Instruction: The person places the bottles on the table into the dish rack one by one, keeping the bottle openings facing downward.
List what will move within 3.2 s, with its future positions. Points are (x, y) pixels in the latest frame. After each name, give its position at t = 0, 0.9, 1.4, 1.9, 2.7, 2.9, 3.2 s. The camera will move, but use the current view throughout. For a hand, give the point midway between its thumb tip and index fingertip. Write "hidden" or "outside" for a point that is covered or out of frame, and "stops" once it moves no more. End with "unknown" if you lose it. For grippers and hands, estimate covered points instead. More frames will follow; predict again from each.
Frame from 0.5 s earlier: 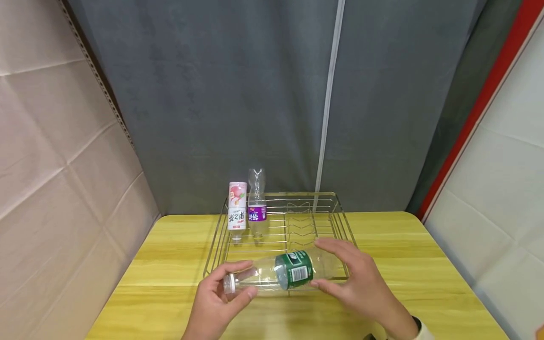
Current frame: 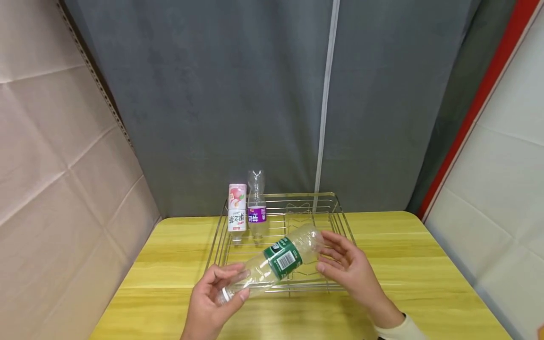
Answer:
clear plastic bottle with green label: (274, 263) (284, 266) (284, 262) (293, 235) (285, 205) (282, 203) (278, 203)
left hand: (241, 288) (253, 289) (252, 286) (226, 271) (203, 265) stops
right hand: (320, 249) (318, 243) (314, 240) (319, 210) (294, 180) (288, 177) (282, 177)

